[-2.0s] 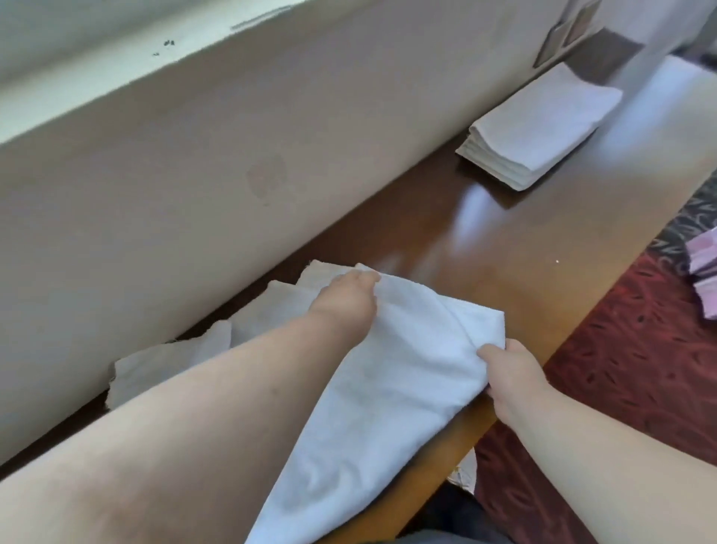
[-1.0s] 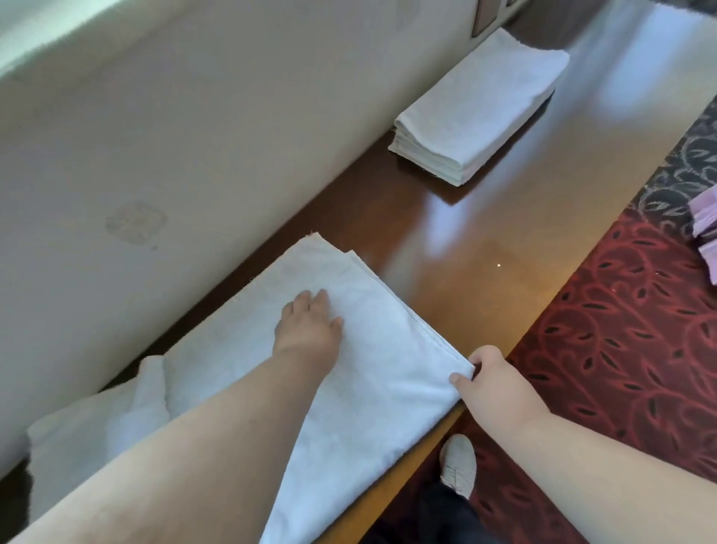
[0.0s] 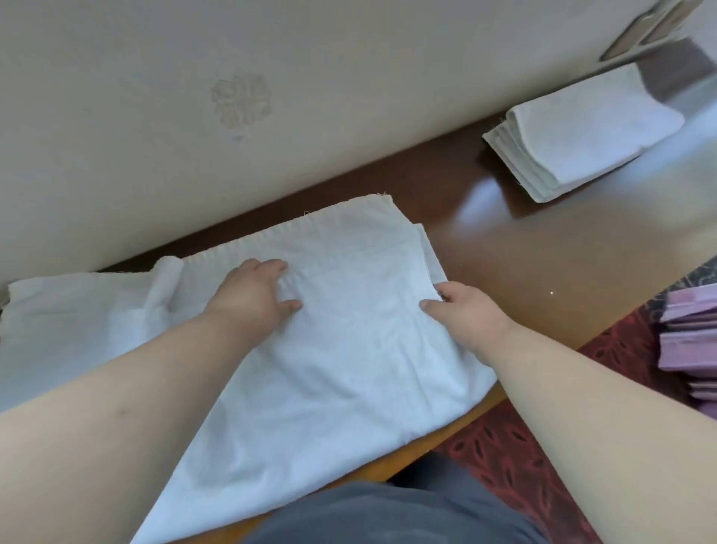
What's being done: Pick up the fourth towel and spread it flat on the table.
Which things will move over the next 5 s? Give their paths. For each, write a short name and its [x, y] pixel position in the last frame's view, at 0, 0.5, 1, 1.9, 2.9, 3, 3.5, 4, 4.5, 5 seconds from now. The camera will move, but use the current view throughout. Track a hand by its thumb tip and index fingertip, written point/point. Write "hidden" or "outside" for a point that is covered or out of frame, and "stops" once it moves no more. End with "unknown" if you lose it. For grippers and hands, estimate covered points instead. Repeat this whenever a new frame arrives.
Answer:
large white towel: [269, 376] [316, 381] [340, 375] [338, 392] [334, 346] [329, 342] [328, 329] [327, 317] [327, 330] [270, 342]
left hand: [299, 298]/[281, 263] [384, 282]/[381, 275] [389, 261]/[390, 265] [390, 236]/[393, 236] [381, 181]/[371, 176] [388, 204]/[404, 191] [399, 198]/[404, 193] [412, 175]/[408, 175] [362, 244]/[347, 244] [406, 375]/[406, 362]
right hand: [420, 302]/[419, 302] [453, 358]/[446, 348] [477, 355]/[474, 329] [475, 371]/[483, 346] [485, 363]/[508, 369] [481, 358]/[482, 357] [487, 345]/[487, 354] [477, 333]/[507, 350] [486, 315]/[501, 338] [421, 237]/[429, 251]

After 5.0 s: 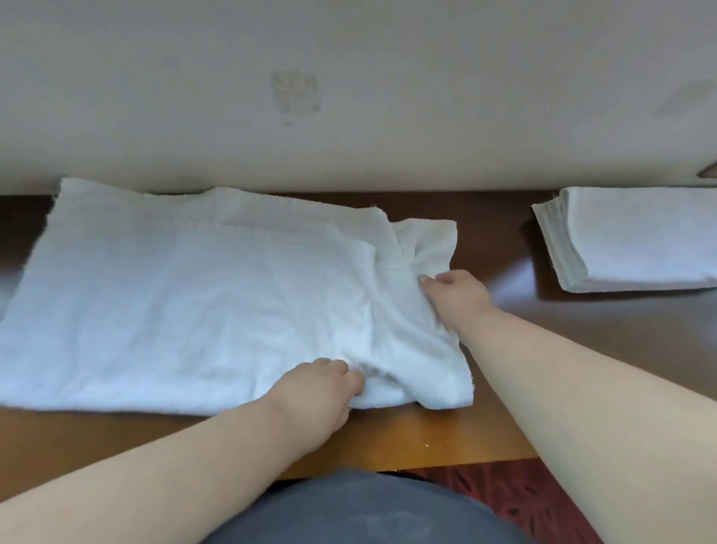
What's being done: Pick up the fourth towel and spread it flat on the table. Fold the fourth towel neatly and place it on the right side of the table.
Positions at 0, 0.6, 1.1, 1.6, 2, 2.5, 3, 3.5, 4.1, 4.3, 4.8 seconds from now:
large white towel: [241, 303] [244, 312] [253, 310] [247, 304] [267, 313] [251, 298] [230, 294] [274, 309] [281, 328] [280, 323] [263, 318]
left hand: [346, 391]/[354, 380] [336, 400]/[352, 387] [338, 409]/[356, 394] [323, 360]/[335, 346] [265, 269]/[262, 235] [261, 221]/[249, 218] [345, 402]/[361, 370] [367, 397]/[387, 353] [459, 431]/[457, 384] [437, 430]/[457, 403] [460, 426]/[468, 412]
right hand: [419, 271]/[426, 289] [424, 224]/[423, 238] [425, 227]/[438, 243] [419, 271]/[438, 257] [476, 267]/[483, 257] [484, 226]/[477, 214] [463, 366]/[471, 375] [459, 389]/[455, 379] [490, 409]/[484, 423] [464, 318]/[465, 334] [432, 289]/[453, 277]

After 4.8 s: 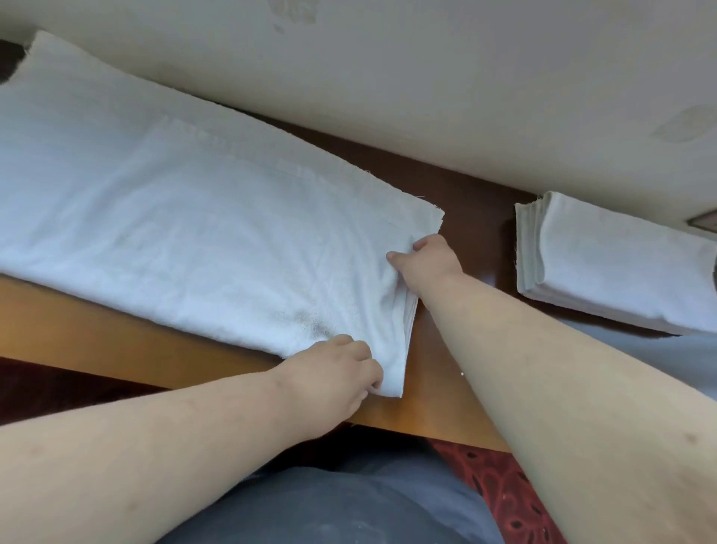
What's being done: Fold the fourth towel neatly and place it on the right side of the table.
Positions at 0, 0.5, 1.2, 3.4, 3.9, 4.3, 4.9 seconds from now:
large white towel: [202, 224] [220, 233] [233, 239] [289, 236] [182, 258] [146, 247] [101, 224]
left hand: [367, 384]/[382, 376] [383, 353]/[386, 330] [383, 369]/[386, 327] [193, 243]/[197, 226] [47, 233]/[18, 224] [43, 169]/[61, 180] [28, 216]/[27, 206]
right hand: [388, 253]/[413, 250] [414, 252]/[415, 252] [404, 233]/[405, 242] [386, 214]/[397, 187] [111, 143]/[132, 133] [96, 157]/[83, 153] outside/[6, 205]

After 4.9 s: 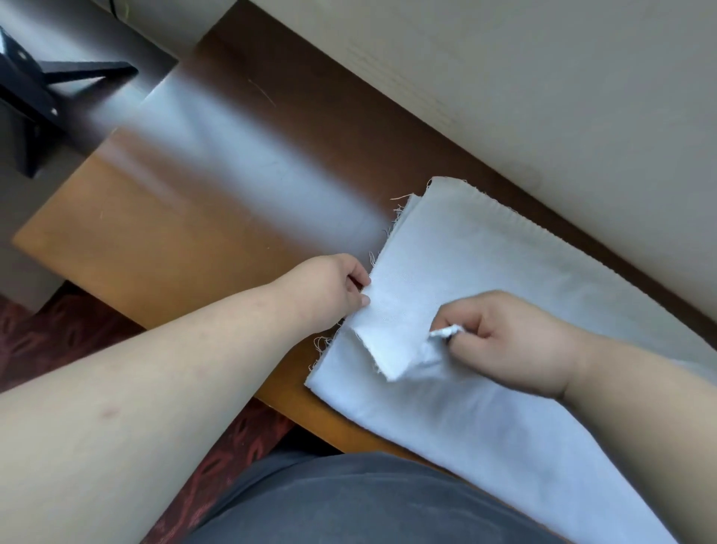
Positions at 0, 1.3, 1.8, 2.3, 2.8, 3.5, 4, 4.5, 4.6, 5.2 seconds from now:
large white towel: [549, 421] [590, 489] [581, 426] [577, 419] [561, 413] [546, 449] outside [636, 532] [645, 530] [639, 449]
left hand: [366, 295]/[366, 283] [349, 347]/[341, 340] [362, 325]/[350, 299] [320, 348]/[324, 357] [361, 374]/[367, 356] [342, 447]/[327, 427] [358, 441]/[374, 446] [396, 429]/[434, 482] [446, 432]/[438, 469] [431, 280]/[457, 278]
right hand: [450, 335]/[446, 354] outside [483, 372]/[496, 346] [470, 395]/[484, 384] [418, 437]/[423, 415] [397, 475]/[395, 460] outside [462, 509]/[458, 462] [481, 498]/[453, 453] [489, 401]/[527, 361]

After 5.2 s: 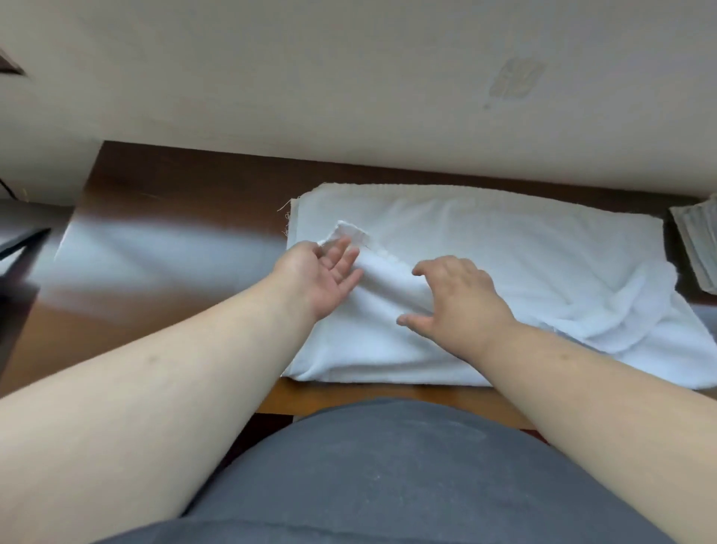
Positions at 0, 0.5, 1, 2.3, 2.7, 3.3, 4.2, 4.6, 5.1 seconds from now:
large white towel: [504, 286] [476, 294] [480, 277] [421, 303] [423, 298] [537, 336] [547, 312] [537, 294] [378, 242]
left hand: [318, 255]/[336, 244] [339, 241]/[324, 244] [302, 204]/[305, 203] [253, 304]/[240, 305] [277, 297]/[281, 265] [609, 251]/[594, 238] [621, 234]/[623, 229] [592, 163]/[577, 164] [328, 111]/[349, 109]
right hand: [401, 314]/[416, 274] [470, 269]/[473, 275] [486, 202]/[484, 186] [473, 301]/[500, 271] [573, 329]/[599, 313] [633, 363]/[634, 371] [654, 366]/[654, 378] [648, 346]/[653, 332] [302, 325]/[317, 301]

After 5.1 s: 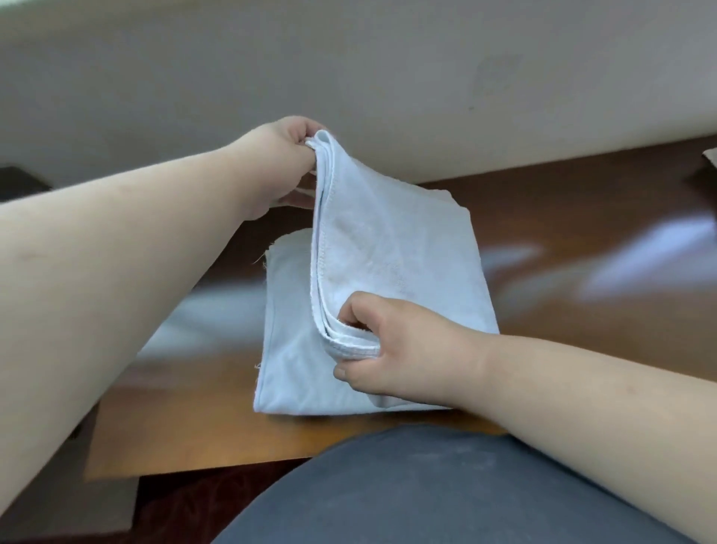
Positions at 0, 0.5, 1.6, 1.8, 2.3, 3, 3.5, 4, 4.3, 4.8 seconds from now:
large white towel: [392, 269] [358, 300] [364, 312] [362, 311] [400, 312] [419, 314] [420, 315] [400, 265] [384, 243] [389, 241]
left hand: [319, 159]/[338, 152] [278, 246]/[270, 215] [359, 325]/[350, 277] [356, 330]/[330, 289] [336, 331]/[347, 284] [411, 432]/[369, 362] [359, 447]/[360, 408] [294, 274]/[255, 265] [289, 207]/[260, 217] [304, 254]/[297, 264]
right hand: [336, 367]/[345, 340] [274, 400]/[270, 367] [443, 316]/[460, 291] [456, 228]/[480, 228] [507, 295]/[508, 291] [517, 371]/[507, 310] [539, 367]/[511, 350] [484, 201]/[481, 189] [445, 175]/[445, 176] [476, 172]/[499, 173]

